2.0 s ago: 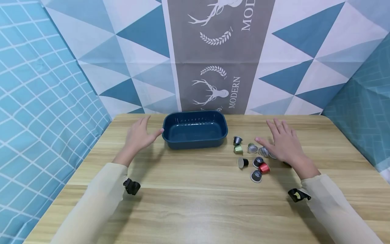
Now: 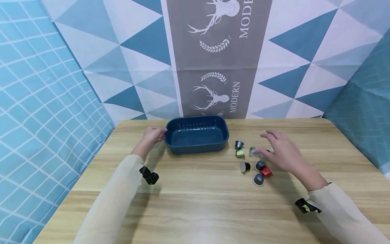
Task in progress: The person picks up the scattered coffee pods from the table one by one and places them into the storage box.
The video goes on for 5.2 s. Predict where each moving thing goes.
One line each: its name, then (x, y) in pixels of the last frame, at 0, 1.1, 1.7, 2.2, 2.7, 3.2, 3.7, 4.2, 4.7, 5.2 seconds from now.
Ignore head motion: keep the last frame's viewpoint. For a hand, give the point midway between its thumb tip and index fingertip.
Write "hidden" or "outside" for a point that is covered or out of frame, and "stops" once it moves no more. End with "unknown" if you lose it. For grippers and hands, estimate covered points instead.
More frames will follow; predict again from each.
dark teal storage box: (197, 134) (196, 139) (196, 145) (196, 150) (197, 153) (197, 155) stops
left hand: (161, 129) (161, 135) (161, 142) (161, 146) (160, 149) (160, 150) (159, 152) stops
right hand: (257, 143) (252, 152) (252, 160) (249, 166) (250, 171) (250, 176) (250, 180) (253, 181) (254, 182) (252, 178)

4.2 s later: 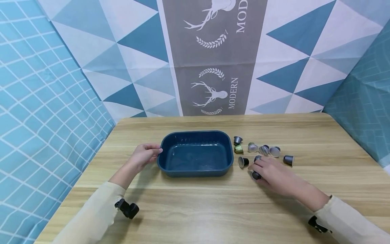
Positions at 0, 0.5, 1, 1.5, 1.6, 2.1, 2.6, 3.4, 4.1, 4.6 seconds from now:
dark navy coffee pod: (257, 175) (256, 175) (253, 172) (251, 167) (251, 165) (246, 161) (240, 153) (225, 147) (216, 147) (206, 144)
right hand: (250, 177) (252, 177) (250, 173) (247, 169) (247, 168) (243, 163) (236, 157) (221, 150) (212, 149) (202, 147)

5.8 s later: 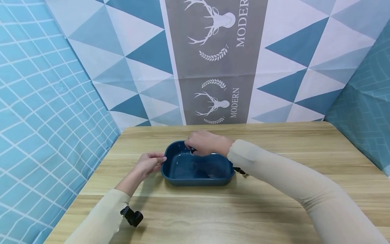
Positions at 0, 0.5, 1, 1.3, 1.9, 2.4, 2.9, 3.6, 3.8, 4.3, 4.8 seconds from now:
dark navy coffee pod: (193, 150) (187, 151) (184, 153) (181, 155) (177, 158) (177, 159) (177, 161) (179, 157) stops
right hand: (188, 153) (182, 154) (179, 155) (176, 158) (173, 160) (172, 158) (173, 158) (174, 160) (176, 159) (180, 157) (184, 159)

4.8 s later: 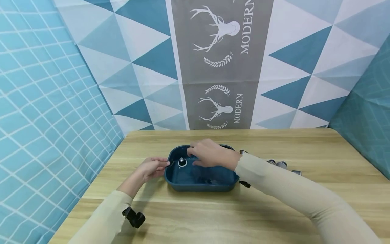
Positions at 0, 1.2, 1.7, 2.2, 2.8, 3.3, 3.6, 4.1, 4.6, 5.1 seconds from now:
black coffee pod: hidden (249, 175) (249, 175) (249, 175) (249, 175) (249, 175) (250, 174) (250, 174) (250, 171) (249, 164)
right hand: (188, 163) (212, 162) (226, 161) (239, 162) (244, 168) (245, 176) (244, 178) (243, 178) (245, 176) (245, 168)

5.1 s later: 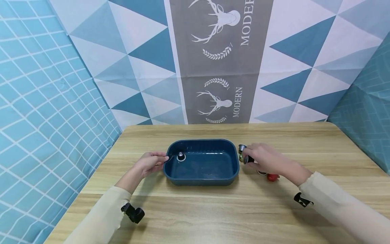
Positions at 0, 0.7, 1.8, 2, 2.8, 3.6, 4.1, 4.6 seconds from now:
black coffee pod: (249, 159) (243, 152) (224, 150) (221, 149) (208, 146) (197, 150) (191, 155) (188, 156)
right hand: (244, 163) (238, 156) (218, 153) (215, 152) (202, 149) (191, 154) (186, 158) (183, 157)

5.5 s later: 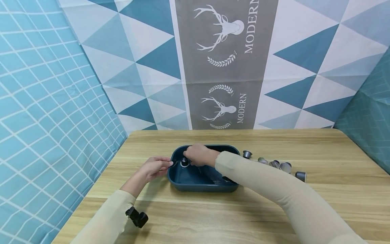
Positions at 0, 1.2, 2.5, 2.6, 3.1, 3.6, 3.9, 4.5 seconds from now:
right hand: (186, 162) (200, 159) (238, 159) (242, 161) (256, 166) (268, 173) (271, 180) (271, 188)

